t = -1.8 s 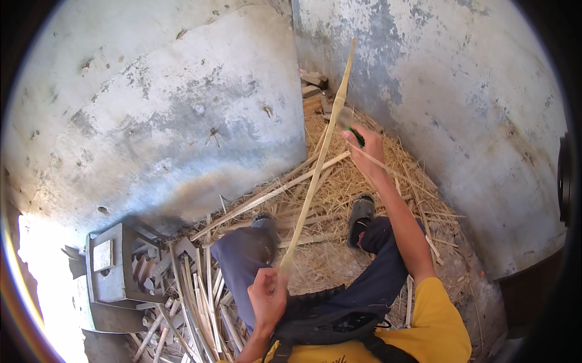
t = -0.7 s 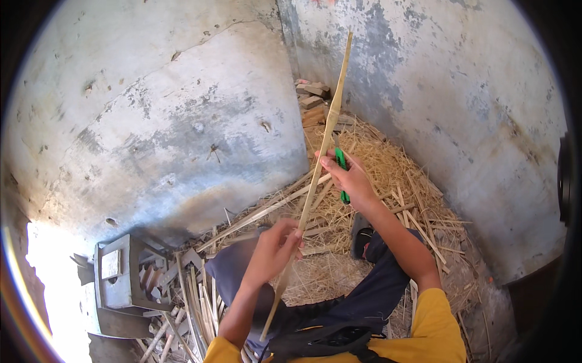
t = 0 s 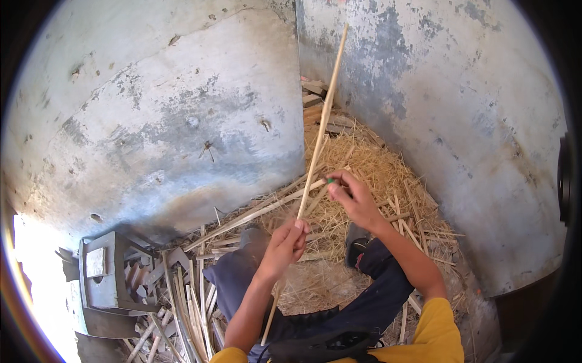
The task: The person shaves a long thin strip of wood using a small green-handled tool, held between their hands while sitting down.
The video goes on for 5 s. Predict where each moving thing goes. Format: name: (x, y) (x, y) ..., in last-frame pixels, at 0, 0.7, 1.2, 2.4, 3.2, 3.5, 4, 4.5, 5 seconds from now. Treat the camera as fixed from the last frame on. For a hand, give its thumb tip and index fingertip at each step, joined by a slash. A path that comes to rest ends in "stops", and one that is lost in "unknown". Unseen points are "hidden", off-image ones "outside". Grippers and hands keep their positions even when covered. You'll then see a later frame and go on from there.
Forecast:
long thin bamboo strip: (311, 177) (304, 159) (315, 172) (316, 191) (310, 204) (236, 152) (182, 128) (304, 177) (343, 172)
green-handled utility knife: (332, 182) (316, 206) (348, 164) (342, 181) (347, 182) (350, 183) (346, 182) (367, 181) (383, 172)
left hand: (297, 219)/(309, 232) (290, 228)/(295, 225) (295, 241)/(296, 241) (294, 240)/(302, 248) (312, 222)/(306, 220) (240, 163)/(240, 163) (162, 119)/(177, 116) (290, 183)/(296, 177) (328, 243)/(328, 229)
right hand: (329, 188)/(325, 179) (304, 211)/(310, 201) (323, 179)/(328, 172) (324, 178)/(323, 177) (330, 176)/(323, 175) (337, 175)/(325, 173) (332, 180)/(321, 168) (362, 157)/(350, 151) (374, 150)/(366, 145)

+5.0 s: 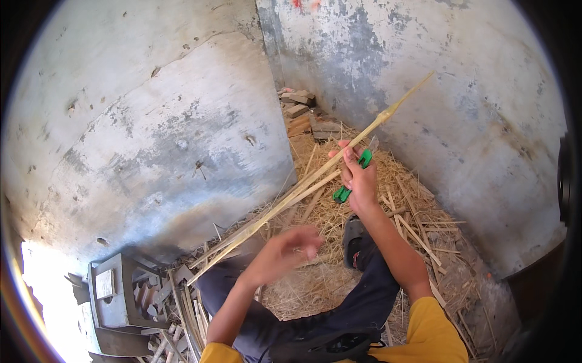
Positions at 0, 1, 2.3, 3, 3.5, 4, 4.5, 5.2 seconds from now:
long thin bamboo strip: (318, 174) (302, 142) (295, 143) (280, 153) (284, 150) (290, 170) (283, 155) (286, 155)
green-handled utility knife: (357, 169) (308, 211) (306, 216) (304, 223) (305, 223) (329, 196) (314, 199) (302, 225)
left hand: (308, 243)/(308, 229) (263, 227)/(278, 242) (275, 236)/(272, 238) (267, 241)/(272, 242) (276, 248)/(273, 248) (276, 255)/(273, 257) (267, 241)/(268, 239) (272, 243)/(276, 241)
right hand: (345, 148)/(338, 145) (297, 217)/(302, 200) (286, 221)/(287, 215) (288, 229)/(289, 221) (283, 233)/(285, 228) (302, 190)/(305, 188) (301, 206)/(308, 193) (289, 232)/(293, 225)

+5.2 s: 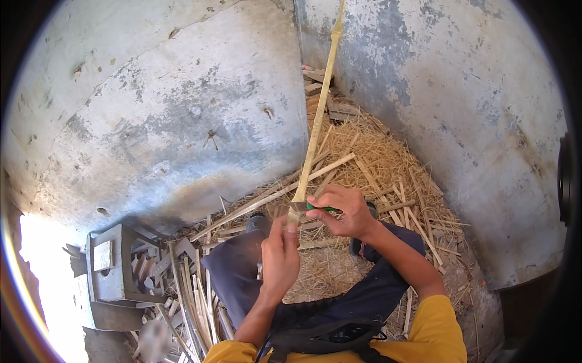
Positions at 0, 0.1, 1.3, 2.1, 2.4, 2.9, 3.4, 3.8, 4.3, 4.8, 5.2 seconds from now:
long thin bamboo strip: (316, 132) (315, 130) (310, 132) (304, 141) (325, 175) (318, 148) (324, 139) (304, 136) (296, 131) (294, 130) (290, 131)
green-handled utility knife: (326, 208) (324, 208) (326, 214) (325, 188) (382, 124) (349, 176) (339, 187) (323, 208) (320, 210) (321, 203) (319, 200)
left hand: (292, 224)/(295, 222) (290, 224)/(296, 224) (287, 229)/(299, 238) (283, 231)/(290, 240) (292, 259)/(298, 270) (282, 233)/(302, 252) (293, 223)/(314, 238) (297, 224)/(308, 230) (295, 222)/(296, 220) (292, 222)/(292, 225) (290, 222)/(290, 226)
right hand: (310, 214)/(316, 206) (312, 210)/(318, 202) (311, 222)/(316, 212) (309, 192)/(311, 183) (369, 115)/(370, 116) (340, 169)/(336, 161) (316, 195)/(319, 178) (310, 215)/(316, 201) (304, 217)/(307, 210) (301, 211)/(302, 202) (297, 207)/(300, 196)

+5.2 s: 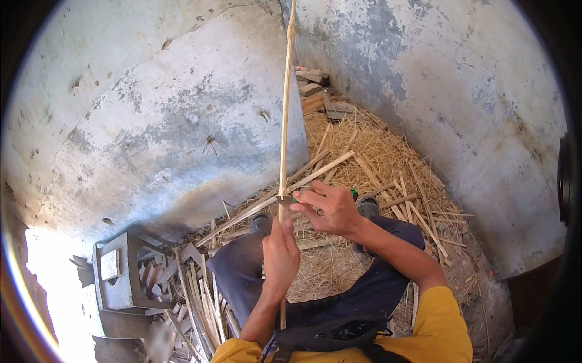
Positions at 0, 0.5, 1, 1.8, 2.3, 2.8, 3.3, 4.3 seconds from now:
long thin bamboo strip: (285, 132) (297, 138) (307, 162) (314, 170) (333, 171) (338, 175) (333, 179) (317, 200)
green-handled utility knife: (316, 198) (326, 178) (344, 146) (352, 162) (381, 124) (384, 129) (380, 125) (368, 146)
left hand: (289, 221)/(290, 225) (293, 226)/(293, 232) (291, 249)/(289, 254) (292, 255)/(288, 260) (303, 256)/(296, 260) (298, 268)/(293, 270) (291, 266)/(292, 279) (269, 230)/(265, 218)
right hand: (296, 206)/(298, 195) (306, 184)/(310, 175) (324, 141)/(328, 135) (343, 142)/(334, 145) (368, 118)/(371, 111) (368, 122)/(364, 120) (368, 123)/(364, 123) (349, 141)/(345, 143)

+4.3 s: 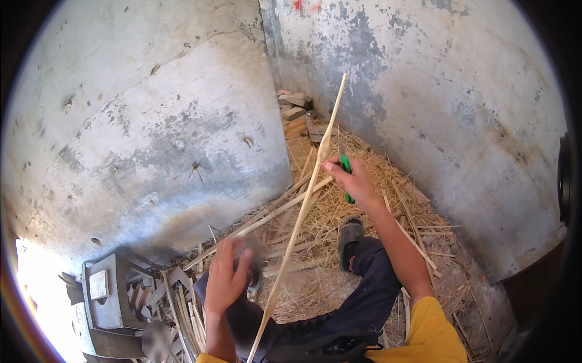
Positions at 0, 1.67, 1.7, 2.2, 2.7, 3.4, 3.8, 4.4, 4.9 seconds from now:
long thin bamboo strip: (298, 224) (274, 251) (274, 251) (276, 247) (277, 248) (285, 244) stops
green-handled utility knife: (346, 170) (306, 205) (306, 205) (309, 206) (315, 208) (320, 188) (320, 189) stops
left hand: (252, 254)/(249, 242) (277, 208)/(277, 210) (277, 209)/(277, 211) (287, 214)/(280, 217) (293, 214)/(287, 219) (269, 201)/(281, 210) (285, 206)/(286, 205) (286, 207)/(284, 208) (287, 210)/(291, 212)
right hand: (327, 166)/(324, 168) (301, 205)/(300, 207) (301, 205)/(301, 207) (300, 211)/(306, 209) (307, 217)/(308, 208) (304, 185)/(304, 183) (303, 189)/(302, 189) (296, 196)/(301, 188) (297, 196)/(301, 187)

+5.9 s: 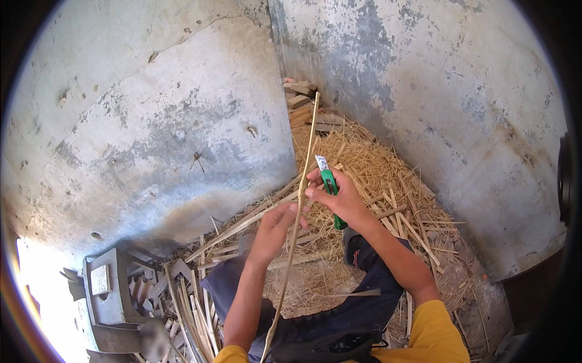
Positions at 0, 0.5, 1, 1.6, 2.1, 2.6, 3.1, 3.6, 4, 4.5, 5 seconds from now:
long thin bamboo strip: (293, 247) (308, 231) (286, 202) (278, 197) (279, 194) (278, 195) (273, 188) (265, 188) (263, 182) (264, 177) (260, 176)
green-handled utility knife: (330, 185) (349, 164) (327, 191) (301, 223) (302, 222) (298, 225) (307, 233) (310, 242) (331, 209) (303, 242) (297, 235)
left hand: (295, 205)/(308, 210) (306, 250)/(313, 247) (287, 211)/(294, 206) (279, 200)/(279, 196) (280, 198)/(280, 194) (278, 196)/(279, 193) (273, 191)/(284, 197) (268, 187)/(272, 198) (268, 190)/(270, 197) (271, 185)/(274, 191) (269, 187)/(270, 191)
right hand: (307, 192)/(309, 178) (329, 155)/(334, 148) (307, 192)/(309, 185) (278, 239)/(281, 219) (280, 235)/(285, 219) (279, 239)/(284, 223) (286, 238)/(284, 224) (295, 247)/(291, 235) (316, 216)/(313, 201) (281, 246)/(279, 240) (275, 243)/(278, 243)

